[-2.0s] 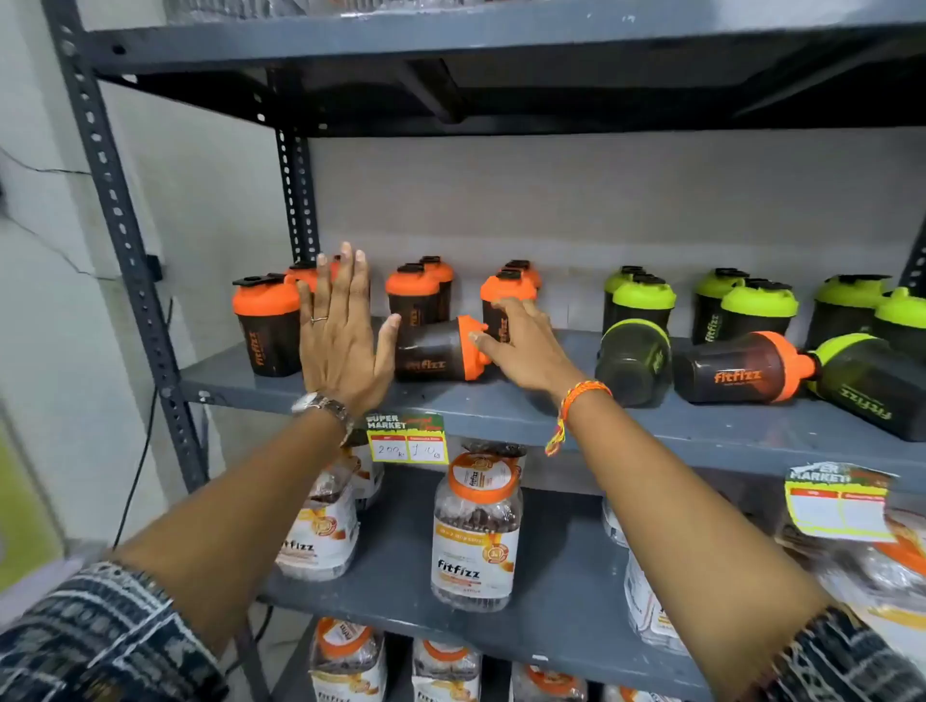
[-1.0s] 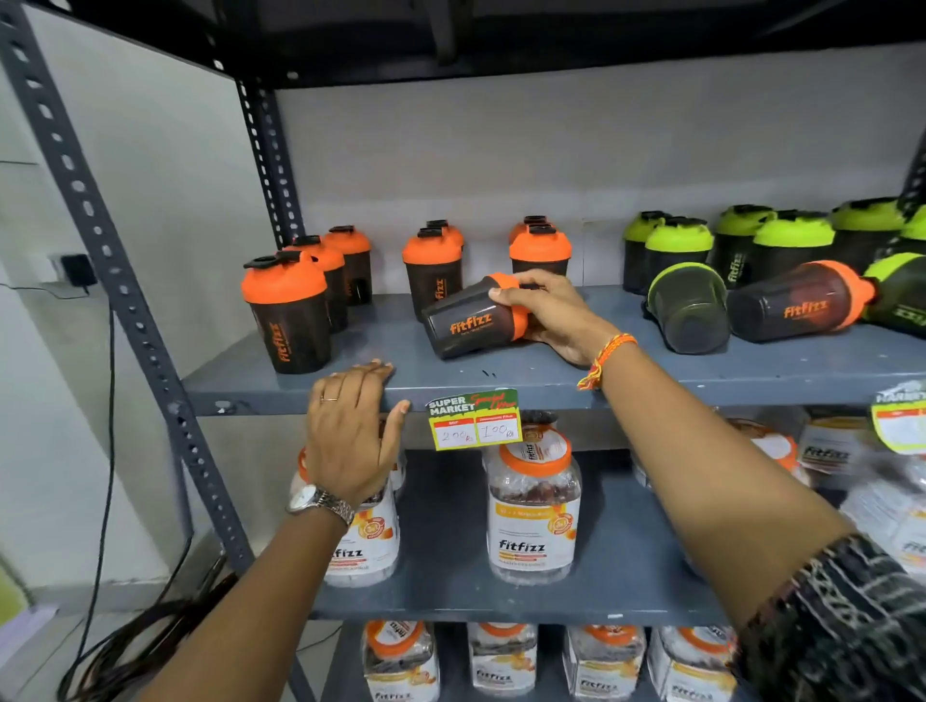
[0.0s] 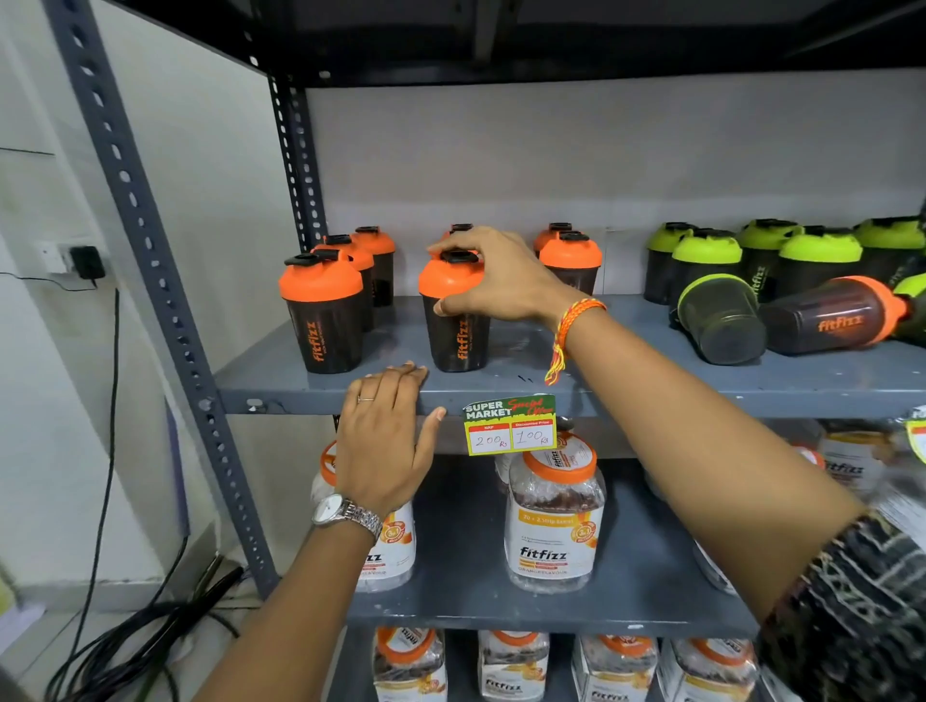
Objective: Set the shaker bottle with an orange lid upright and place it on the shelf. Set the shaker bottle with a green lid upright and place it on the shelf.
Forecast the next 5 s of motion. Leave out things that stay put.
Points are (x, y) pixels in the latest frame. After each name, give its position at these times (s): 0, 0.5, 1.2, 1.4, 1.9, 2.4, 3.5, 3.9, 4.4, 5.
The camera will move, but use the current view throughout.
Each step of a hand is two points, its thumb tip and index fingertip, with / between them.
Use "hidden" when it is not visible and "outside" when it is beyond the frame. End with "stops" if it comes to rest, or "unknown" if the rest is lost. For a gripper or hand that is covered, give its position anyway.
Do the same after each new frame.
black shaker bottle with green lid: (721, 318) (721, 318) (713, 319) (714, 321) (758, 288) (748, 300) stops
black shaker bottle with orange lid: (831, 316) (831, 316) (831, 316) (831, 316) (831, 316) (831, 316) (816, 319) (821, 315) (859, 303) (611, 301)
left hand: (434, 407)/(416, 378) (431, 397)/(421, 373) (664, 428)/(624, 382) (653, 432)/(620, 383) (658, 427)/(621, 383) (655, 426)/(621, 382) (647, 418)/(619, 379) (647, 418)/(623, 380) (647, 432)/(628, 380) (621, 430)/(600, 375)
right hand: (438, 305)/(435, 245) (538, 285)/(549, 228) (715, 291)/(767, 303) (715, 293)/(756, 307) (760, 294)/(759, 303) (724, 327)/(782, 305) (859, 270)/(905, 304) (855, 270)/(915, 291) (845, 273)/outside (598, 298)/(623, 236)

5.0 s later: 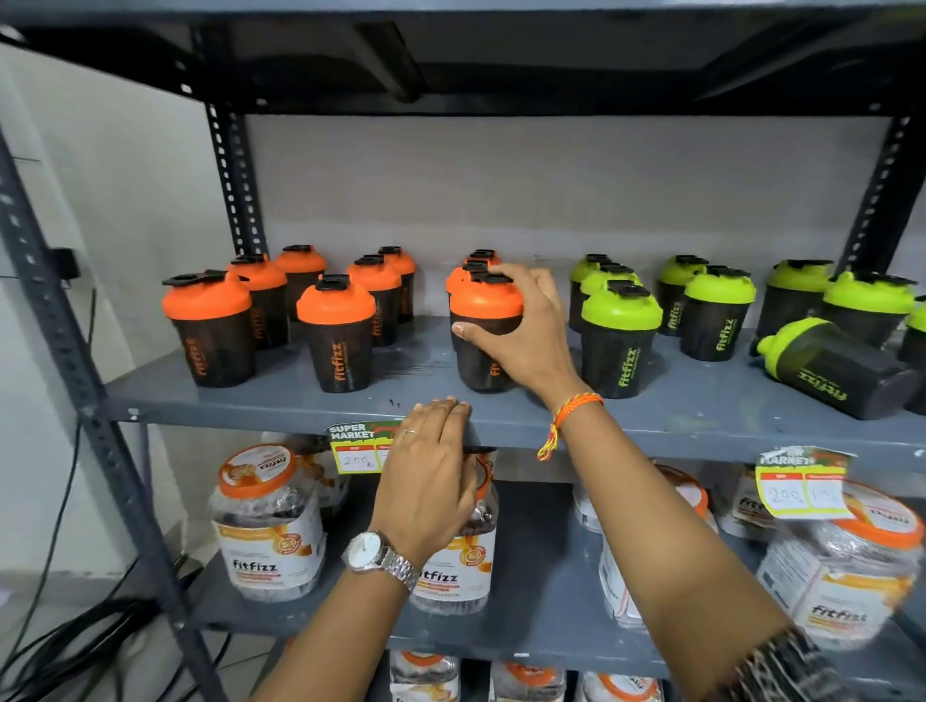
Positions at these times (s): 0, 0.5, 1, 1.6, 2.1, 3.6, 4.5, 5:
black shaker bottle with green lid: (619, 340) (619, 340) (619, 340) (619, 340) (619, 340) (642, 341) stops
black shaker bottle with green lid: (836, 369) (836, 369) (836, 369) (810, 364) (797, 368) (773, 348) (772, 347) (781, 348)
left hand: (470, 458)/(462, 403) (469, 459)/(463, 403) (513, 446)/(492, 413) (588, 447)/(569, 408) (592, 452)/(569, 410) (629, 398)/(618, 349) (631, 399)/(613, 351) (628, 405)/(600, 359)
right hand: (456, 329)/(488, 272) (448, 337)/(489, 272) (694, 264)/(731, 231) (793, 348)/(814, 327) (790, 337)/(793, 352) (779, 407)/(781, 344) (779, 408)/(776, 355) (799, 415)/(791, 354)

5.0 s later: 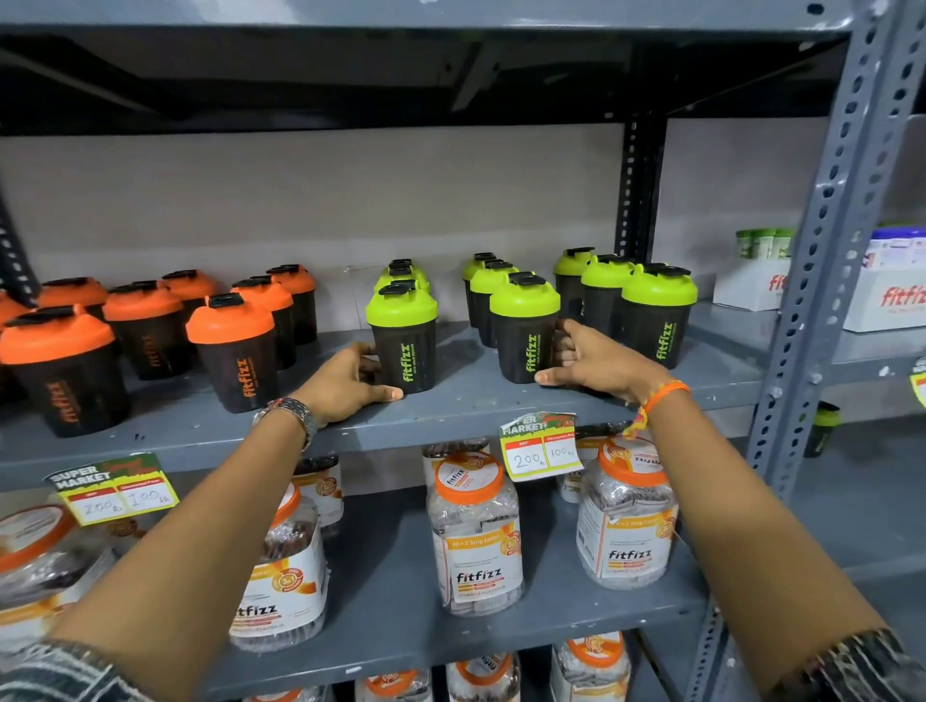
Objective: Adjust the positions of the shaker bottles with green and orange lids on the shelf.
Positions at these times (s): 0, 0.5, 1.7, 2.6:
left hand: (398, 400)/(380, 360) (139, 415)/(109, 406) (74, 430)/(83, 375) (73, 433)/(76, 372)
right hand: (541, 386)/(539, 333) (369, 422)/(395, 343) (243, 410)/(267, 348) (240, 415)/(263, 359)

